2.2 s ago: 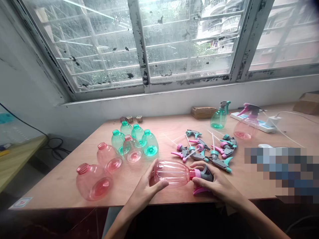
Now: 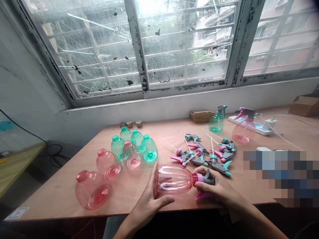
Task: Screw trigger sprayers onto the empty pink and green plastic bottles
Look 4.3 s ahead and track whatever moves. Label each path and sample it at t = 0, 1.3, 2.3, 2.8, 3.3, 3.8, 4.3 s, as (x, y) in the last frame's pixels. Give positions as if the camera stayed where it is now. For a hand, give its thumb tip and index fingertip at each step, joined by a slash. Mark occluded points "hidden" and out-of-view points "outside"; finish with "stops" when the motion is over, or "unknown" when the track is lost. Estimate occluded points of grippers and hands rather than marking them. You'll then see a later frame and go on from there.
right hand: (194, 183)/(194, 176) (194, 186)/(195, 183) stops

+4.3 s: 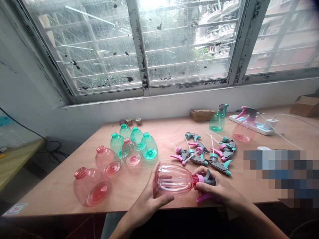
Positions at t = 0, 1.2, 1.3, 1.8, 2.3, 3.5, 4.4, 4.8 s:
left hand: (174, 194)/(160, 162) (174, 194)/(160, 162) (173, 193)/(160, 162) (176, 198)/(160, 159) (175, 196)/(159, 159) (175, 193)/(158, 156) (174, 194)/(159, 159) (174, 197)/(159, 159)

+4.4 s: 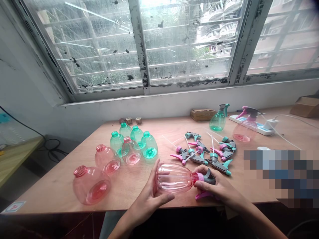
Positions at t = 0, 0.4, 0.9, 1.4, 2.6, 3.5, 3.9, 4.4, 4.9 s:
left hand: (174, 193)/(159, 159) (174, 196)/(159, 158) (174, 195)/(159, 159) (169, 189)/(159, 160) (171, 188)/(160, 159) (173, 198)/(159, 159) (174, 198)/(163, 160) (175, 202)/(158, 159) (171, 191)/(160, 159)

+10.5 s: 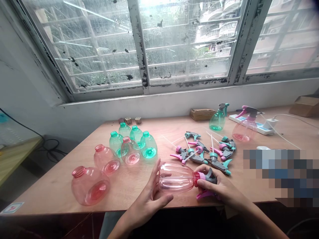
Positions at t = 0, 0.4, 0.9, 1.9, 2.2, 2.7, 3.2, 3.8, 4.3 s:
left hand: (172, 196)/(159, 159) (172, 194)/(160, 162) (175, 203)/(158, 159) (173, 196)/(162, 160) (173, 196)/(159, 158) (174, 197)/(160, 158) (175, 203)/(159, 159) (174, 199)/(160, 159) (174, 199)/(160, 160)

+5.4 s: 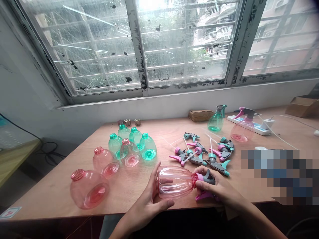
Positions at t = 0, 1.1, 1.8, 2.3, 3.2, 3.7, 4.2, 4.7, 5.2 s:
left hand: (174, 201)/(160, 163) (172, 201)/(159, 161) (172, 200)/(157, 160) (171, 198)/(156, 160) stops

